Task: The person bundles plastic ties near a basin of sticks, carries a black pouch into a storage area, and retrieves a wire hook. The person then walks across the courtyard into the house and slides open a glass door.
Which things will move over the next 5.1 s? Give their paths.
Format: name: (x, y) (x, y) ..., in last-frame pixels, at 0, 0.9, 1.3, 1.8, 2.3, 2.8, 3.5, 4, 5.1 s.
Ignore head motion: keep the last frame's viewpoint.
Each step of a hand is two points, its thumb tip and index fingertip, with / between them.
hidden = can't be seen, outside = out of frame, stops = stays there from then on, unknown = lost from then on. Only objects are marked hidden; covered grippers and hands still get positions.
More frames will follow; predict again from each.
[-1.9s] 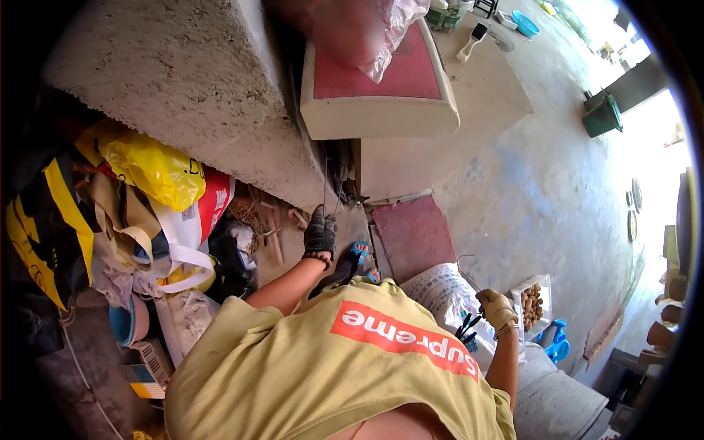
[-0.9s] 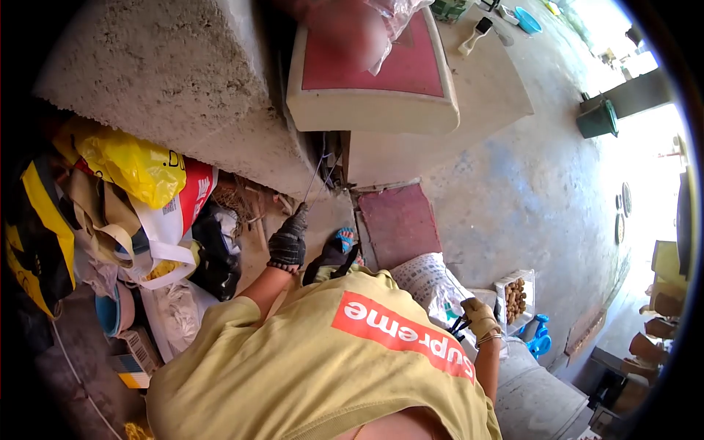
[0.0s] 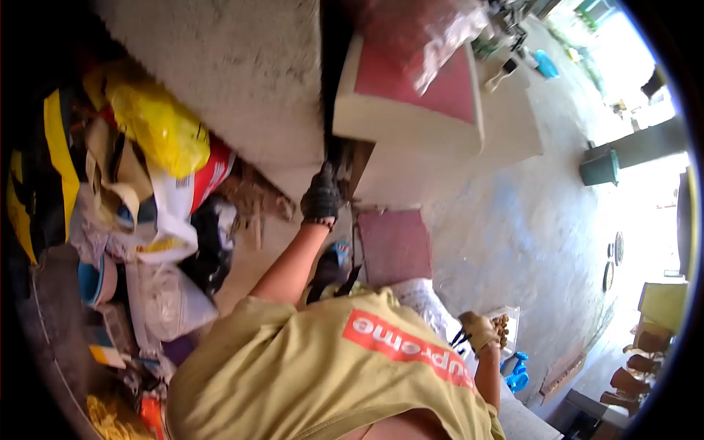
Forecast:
metal wire hook: (455, 309) (452, 301) (451, 297) (400, 272) (375, 276) (359, 278) (344, 291) (348, 285) (459, 317)
left hand: (326, 186)/(324, 165) (359, 157)/(358, 139) (316, 250)/(308, 221) (266, 260)/(264, 242) (256, 254)/(259, 241) (255, 253)/(260, 245) (248, 256)/(253, 246) (250, 254)/(254, 246) (312, 256)/(315, 249)
right hand: (461, 324)/(460, 320) (451, 342)/(451, 334) (455, 317)/(453, 305) (409, 296)/(405, 284) (381, 301)/(381, 285) (359, 296)/(364, 288) (338, 311)/(341, 306) (345, 305)/(343, 299) (456, 332)/(451, 329)

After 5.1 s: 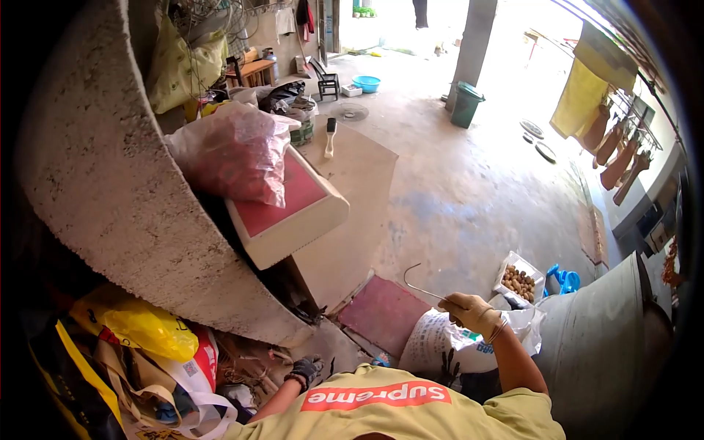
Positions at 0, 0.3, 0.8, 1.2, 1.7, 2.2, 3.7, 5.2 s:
metal wire hook: (438, 297) (463, 282) (485, 285) (487, 280) (481, 270) (487, 277) (492, 249) (531, 164)
left hand: (323, 363)/(321, 358) (341, 352)/(337, 349) (355, 338)/(350, 333) (359, 330)/(355, 324) (351, 323)/(351, 318) (362, 315)/(362, 310) (360, 313)/(360, 310) (464, 135)/(466, 140)
right hand: (446, 306)/(444, 309) (473, 292)/(470, 295) (495, 292)/(491, 295) (497, 286)/(493, 290) (491, 277)/(487, 280) (497, 286)/(493, 287) (503, 256)/(498, 261) (535, 166)/(533, 168)

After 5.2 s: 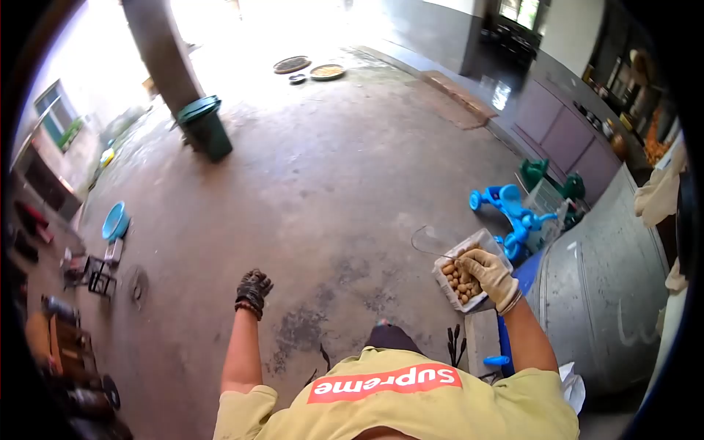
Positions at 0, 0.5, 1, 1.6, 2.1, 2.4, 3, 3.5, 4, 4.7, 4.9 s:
metal wire hook: (447, 256) (452, 128) (477, 90) (505, 58) (510, 54) (512, 46) hidden hidden (495, 27) (477, 16) (472, 13)
left hand: (246, 271)/(256, 268) (314, 298)/(313, 297) (362, 125)/(363, 127) (413, 124)/(409, 125) (465, 62)/(463, 63) (480, 53)/(477, 54) unknown
right hand: (466, 262)/(460, 265) (464, 129)/(460, 134) (483, 91)/(481, 93) (507, 61)/(505, 61) (513, 54)/(512, 55) (514, 45)/(514, 49) unknown

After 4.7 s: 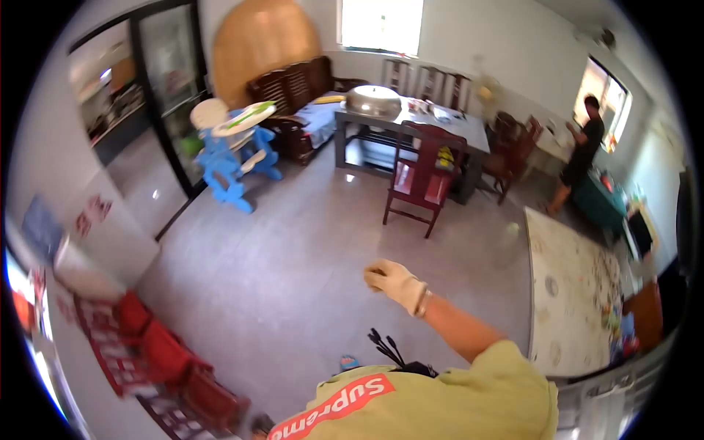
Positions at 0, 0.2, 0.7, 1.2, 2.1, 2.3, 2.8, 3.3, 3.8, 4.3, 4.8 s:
metal wire hook: (285, 315) (247, 259) (204, 173) (165, 160) (135, 150) (133, 141) (131, 123) (129, 110) (138, 109) (145, 109) (147, 118)
left hand: (259, 403)/(258, 400) (251, 409)/(251, 406) (205, 330)/(205, 331) (189, 280)/(190, 284) (129, 221)/(129, 227) (135, 216)/(137, 220) (136, 212)/(136, 216) (125, 175)/(124, 177) (124, 158)/(123, 161) (146, 110)/(149, 110) (150, 117)/(151, 119)
right hand: (369, 281)/(369, 281) (295, 239)/(297, 241) (205, 182)/(207, 185) (180, 154)/(181, 157) (137, 148)/(137, 150) (136, 141)/(136, 142) (125, 132)/(124, 132) (131, 111)/(131, 109) (137, 103)/(137, 103) (148, 109)/(148, 109) (144, 117)/(146, 118)

